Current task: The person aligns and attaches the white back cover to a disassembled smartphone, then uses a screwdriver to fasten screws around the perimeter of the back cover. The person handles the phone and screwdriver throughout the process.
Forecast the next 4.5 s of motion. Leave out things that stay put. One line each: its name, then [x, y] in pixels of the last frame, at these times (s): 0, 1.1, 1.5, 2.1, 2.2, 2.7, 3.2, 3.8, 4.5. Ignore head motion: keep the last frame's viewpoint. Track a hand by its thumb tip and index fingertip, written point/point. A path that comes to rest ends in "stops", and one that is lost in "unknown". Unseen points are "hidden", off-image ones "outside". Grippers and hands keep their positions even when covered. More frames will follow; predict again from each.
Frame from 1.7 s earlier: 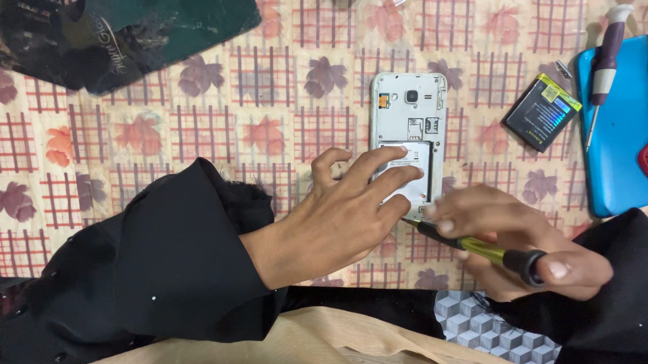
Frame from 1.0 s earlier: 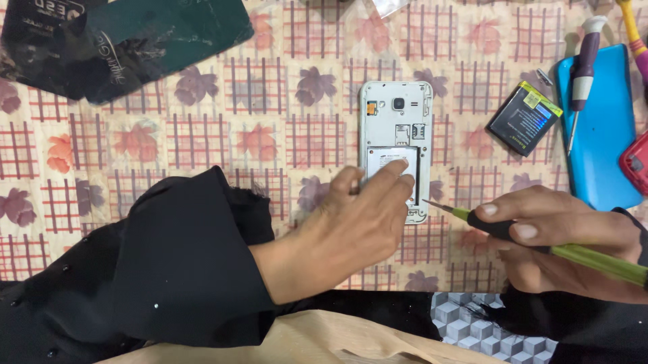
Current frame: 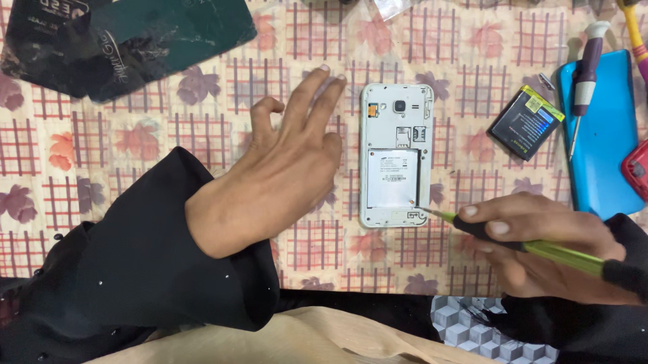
green and black screwdriver: [537, 248] [469, 242] [414, 266] [420, 253] [424, 254] [413, 252] [414, 240] [415, 246] [421, 253]
left hand: [309, 165]/[307, 160] [332, 142]/[342, 128] [335, 140]/[342, 133] [348, 185]/[357, 171] [346, 185]/[357, 174] [335, 193]/[353, 175] stops
right hand: [488, 255]/[500, 224] [519, 249]/[436, 234] [464, 308]/[450, 287] [462, 288]/[458, 280] [461, 295]/[450, 283] [440, 282]/[429, 251] [410, 266]/[435, 244] [437, 281]/[435, 268] [453, 282]/[404, 242]

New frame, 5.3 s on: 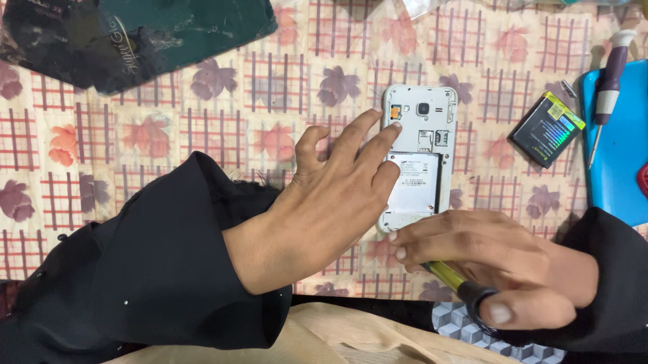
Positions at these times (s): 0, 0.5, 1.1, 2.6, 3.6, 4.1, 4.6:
green and black screwdriver: [441, 270] [500, 294] [552, 244] [510, 263] [508, 264] [508, 263] [510, 268]
left hand: [353, 195]/[367, 178] [379, 236]/[378, 236] [340, 194]/[348, 179] [397, 249]/[386, 243] [394, 264]/[389, 242] [396, 257]/[413, 237] [391, 259]/[416, 230]
right hand: [497, 311]/[415, 260] [469, 299]/[459, 267] [507, 263]/[502, 235] [521, 295]/[554, 281] [548, 293]/[552, 279] [546, 295]/[522, 272] [545, 317]/[542, 299]

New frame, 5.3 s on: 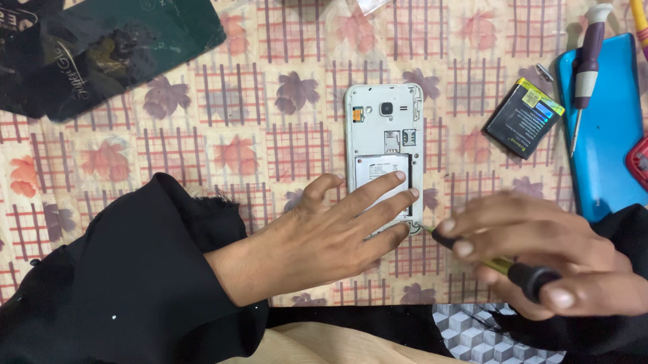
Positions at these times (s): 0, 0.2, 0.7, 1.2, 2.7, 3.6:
green and black screwdriver: [490, 262] [496, 262] [491, 270] [495, 276] [567, 218] [479, 252]
white disassembled smartphone: [384, 160] [385, 160] [384, 160] [384, 162] [374, 157] [393, 207]
left hand: [378, 256]/[397, 233] [376, 257]/[397, 234] [375, 254]/[399, 232] [379, 251]/[400, 232] [390, 222]/[397, 206] [305, 189]/[315, 172]
right hand: [537, 300]/[523, 284] [542, 283]/[491, 264] [539, 309]/[512, 287] [530, 323]/[530, 304] [533, 213]/outside [514, 247]/[467, 254]

